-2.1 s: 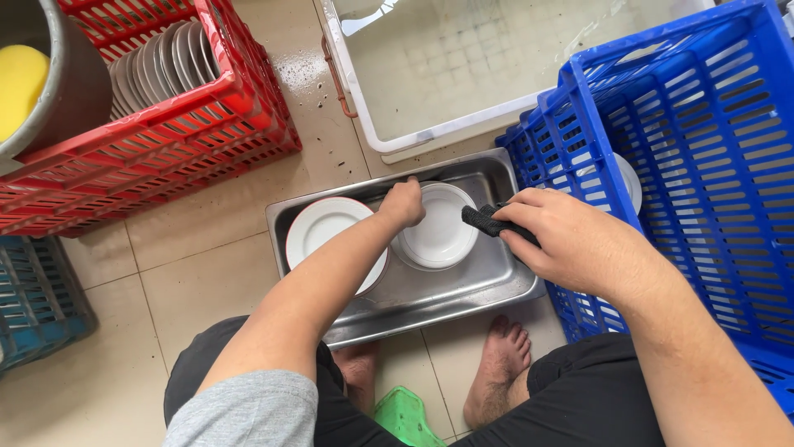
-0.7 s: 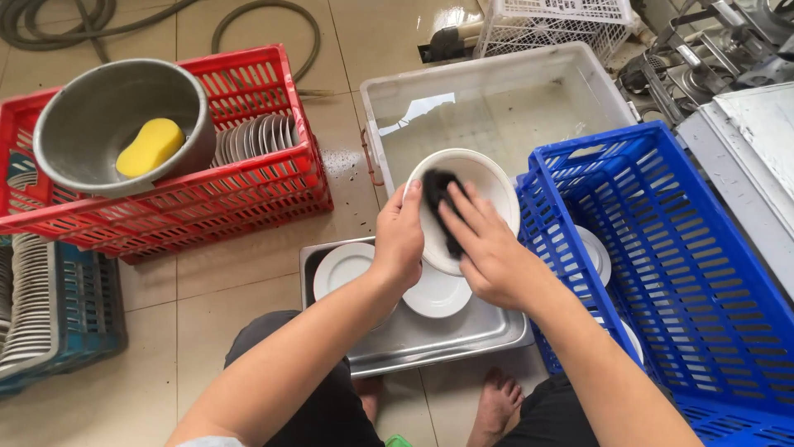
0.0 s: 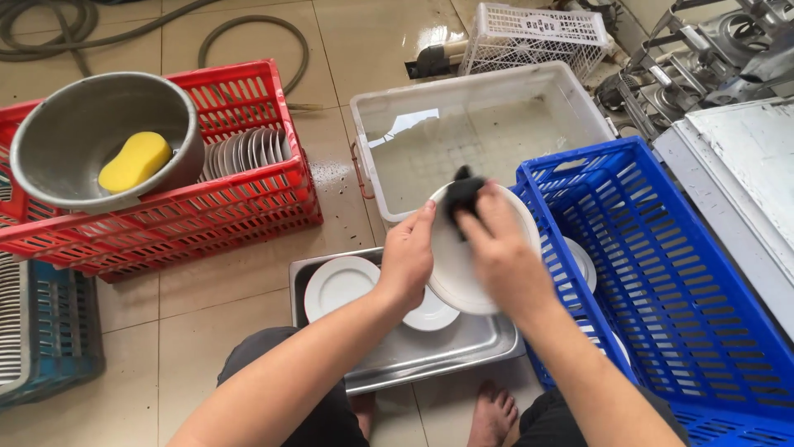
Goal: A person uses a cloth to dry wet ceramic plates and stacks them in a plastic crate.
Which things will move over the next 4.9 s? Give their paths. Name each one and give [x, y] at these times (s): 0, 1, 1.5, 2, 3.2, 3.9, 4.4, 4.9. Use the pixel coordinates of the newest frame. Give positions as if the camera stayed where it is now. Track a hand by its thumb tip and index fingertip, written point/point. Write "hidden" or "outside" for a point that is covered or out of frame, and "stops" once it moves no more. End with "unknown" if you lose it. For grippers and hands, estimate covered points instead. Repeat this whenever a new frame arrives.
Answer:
white ceramic bowl: [481, 247] [468, 239] [459, 233] [468, 243] [465, 234] [479, 250] [474, 246] [467, 237]
black cloth: [463, 200] [466, 233] [431, 251] [469, 247] [448, 266] [479, 220] [464, 228] [449, 270]
left hand: [425, 201]/[443, 208] [419, 199]/[439, 206] [410, 204]/[430, 208] [419, 208]/[440, 219] [421, 209]/[436, 222] [434, 215]/[446, 213] [434, 216]/[445, 205] [418, 211]/[431, 211]
right hand: [485, 237]/[462, 214] [516, 237]/[503, 205] [472, 283]/[428, 252] [467, 278]/[447, 248] [459, 283]/[441, 251] [488, 244]/[478, 223] [473, 238]/[463, 223] [465, 292]/[449, 276]

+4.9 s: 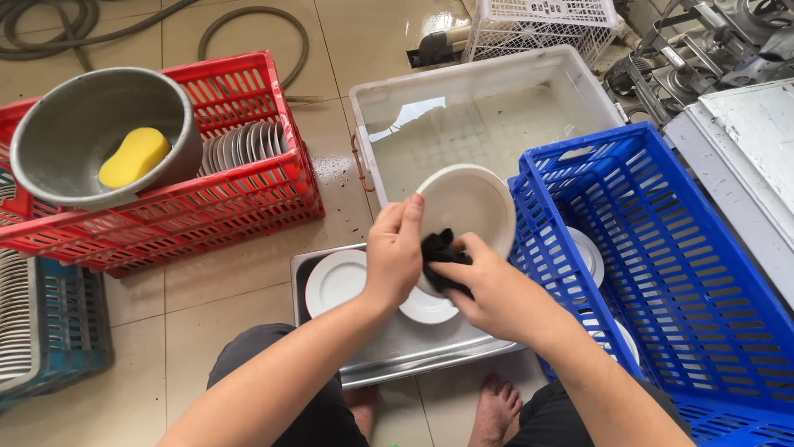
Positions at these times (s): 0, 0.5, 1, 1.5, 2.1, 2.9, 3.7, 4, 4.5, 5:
white ceramic bowl: [462, 227] [474, 237] [467, 237] [475, 241] [491, 215] [470, 216] [449, 216] [435, 196] [458, 234] [465, 233]
black cloth: [444, 261] [493, 203] [489, 187] [476, 169] [469, 178] [460, 190] [447, 174] [416, 237] [467, 171] [500, 171]
left hand: [410, 202]/[425, 200] [428, 206]/[441, 203] [413, 199]/[434, 206] [412, 200]/[433, 209] [411, 183]/[434, 191] [419, 194]/[435, 195] [403, 188]/[420, 194] [379, 177]/[397, 180] [425, 197]/[442, 203] [431, 206]/[450, 208]
right hand: [461, 284]/[444, 267] [490, 241]/[483, 211] [490, 232]/[480, 196] [493, 224]/[475, 185] [504, 213]/[512, 185] [472, 219]/[469, 178] [464, 213]/[453, 188] [436, 256]/[422, 255] [499, 197]/[482, 180] [510, 199]/[493, 182]

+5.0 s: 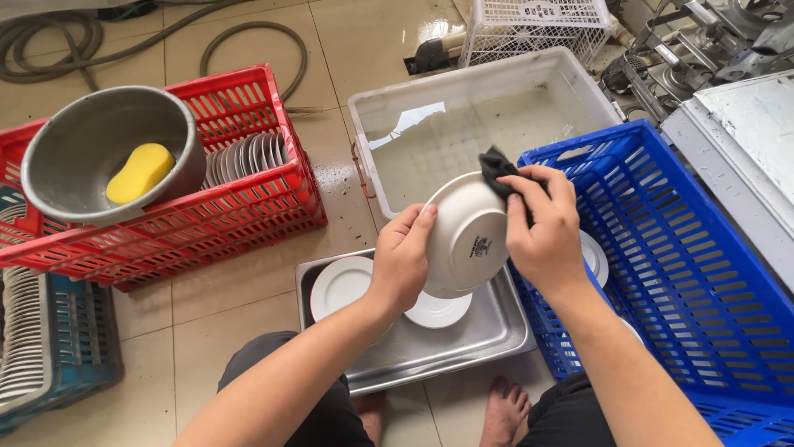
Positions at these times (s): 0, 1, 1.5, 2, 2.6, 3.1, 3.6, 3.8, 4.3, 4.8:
white ceramic bowl: [466, 235] [447, 202] [432, 205] [436, 213] [436, 201] [453, 235] [452, 213] [440, 209] [430, 196] [439, 211]
black cloth: [500, 173] [432, 254] [434, 195] [416, 210] [414, 246] [448, 177] [439, 220] [480, 161] [427, 196] [434, 240]
left hand: [432, 209]/[451, 210] [389, 183]/[407, 187] [378, 182]/[390, 189] [387, 187]/[396, 196] [378, 181]/[390, 188] [425, 205]/[436, 211] [398, 194]/[416, 199] [387, 185]/[401, 189] [369, 178]/[380, 181] [382, 192]/[390, 200]
right hand: [510, 200]/[493, 184] [454, 271]/[445, 277] [458, 227]/[442, 209] [447, 233]/[432, 214] [437, 272]/[418, 267] [475, 210]/[459, 187] [440, 248]/[418, 235] [485, 212]/[467, 191] [439, 243]/[422, 236] [416, 271]/[410, 268]

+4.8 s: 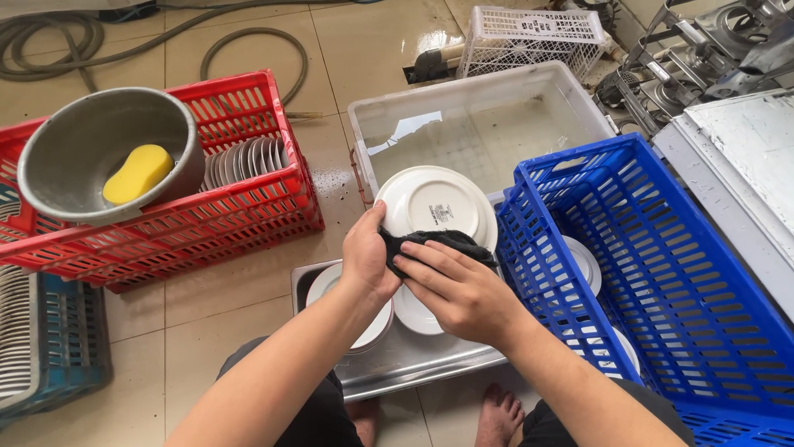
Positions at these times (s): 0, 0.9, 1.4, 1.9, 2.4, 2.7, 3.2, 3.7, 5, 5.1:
white ceramic bowl: [435, 220] [436, 220] [475, 243] [476, 251] [472, 254] [444, 230] [457, 242] [462, 251] [475, 252] [475, 259]
black cloth: [432, 250] [433, 229] [437, 248] [440, 267] [453, 220] [476, 228] [490, 219] [489, 210] [467, 200] [429, 228]
left hand: [380, 202]/[388, 210] [378, 199]/[393, 203] [413, 214]/[431, 224] [427, 211]/[451, 224] [425, 215]/[445, 214] [402, 200]/[418, 197] [415, 207]/[432, 205] [420, 214]/[437, 216] [420, 207]/[447, 223] [419, 208]/[446, 225]
right hand: [414, 280]/[408, 277] [448, 262]/[439, 261] [490, 234]/[492, 236] [448, 302]/[456, 290] [475, 238]/[453, 214] [481, 270]/[459, 249] [495, 266]/[477, 246] [493, 258]/[474, 227] [485, 236]/[472, 198] [465, 245]/[444, 205]

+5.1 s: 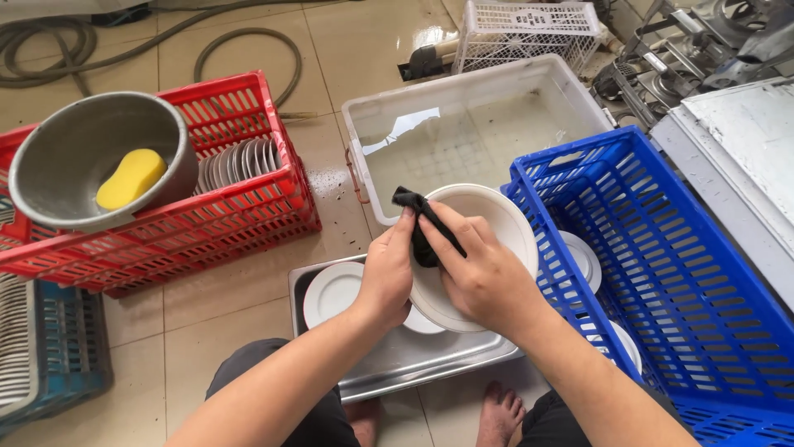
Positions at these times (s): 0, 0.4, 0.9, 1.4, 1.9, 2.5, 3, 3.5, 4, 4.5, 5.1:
white ceramic bowl: [470, 256] [472, 259] [449, 232] [452, 225] [458, 232] [454, 222] [435, 218] [440, 218] [467, 241] [457, 234] [438, 221]
black cloth: [423, 225] [451, 193] [465, 243] [469, 210] [482, 185] [430, 246] [432, 254] [468, 205] [459, 192] [429, 236] [447, 220]
left hand: [413, 205]/[441, 222] [409, 206]/[445, 227] [394, 190]/[420, 204] [398, 183]/[424, 197] [402, 183]/[427, 204] [399, 186]/[422, 204] [382, 179]/[408, 195] [389, 187]/[412, 199] [406, 194]/[428, 209] [399, 201]/[420, 213] [383, 187]/[407, 197]
right hand: [460, 242]/[438, 202] [456, 235]/[443, 199] [483, 277]/[451, 254] [497, 247]/[461, 233] [495, 233]/[475, 207] [458, 261]/[434, 251] [463, 269]/[440, 262] [487, 256]/[466, 241] [484, 234]/[464, 215] [451, 254]/[437, 249] [479, 259]/[450, 246]

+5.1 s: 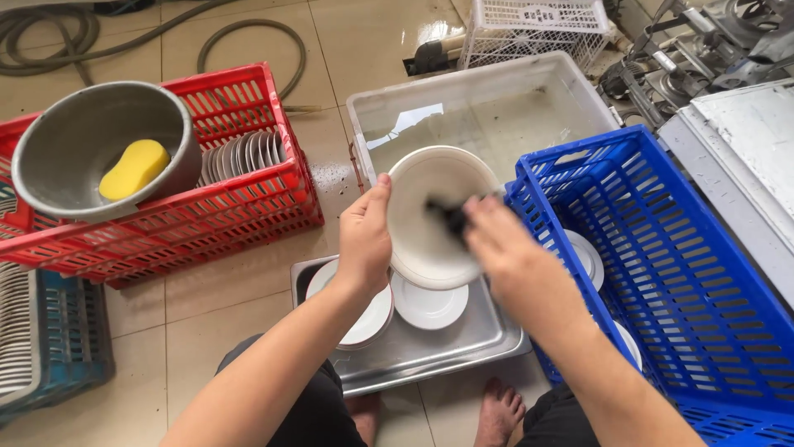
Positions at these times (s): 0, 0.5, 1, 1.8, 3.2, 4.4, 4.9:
white ceramic bowl: [444, 217] [459, 233] [464, 239] [463, 236] [474, 240] [478, 245] [482, 259]
black cloth: [454, 216] [479, 195] [461, 208] [493, 212] [440, 221] [438, 243] [468, 231]
left hand: [390, 182]/[414, 193] [404, 189]/[427, 200] [411, 190]/[434, 201] [413, 190]/[433, 207] [417, 197]/[437, 214] [419, 205]/[435, 221] [434, 207]/[446, 230]
right hand: [486, 256]/[457, 243] [497, 243]/[476, 221] [490, 221]/[464, 206] [489, 257]/[476, 231] [475, 252]/[453, 225] [483, 266]/[454, 237] [492, 271]/[472, 233]

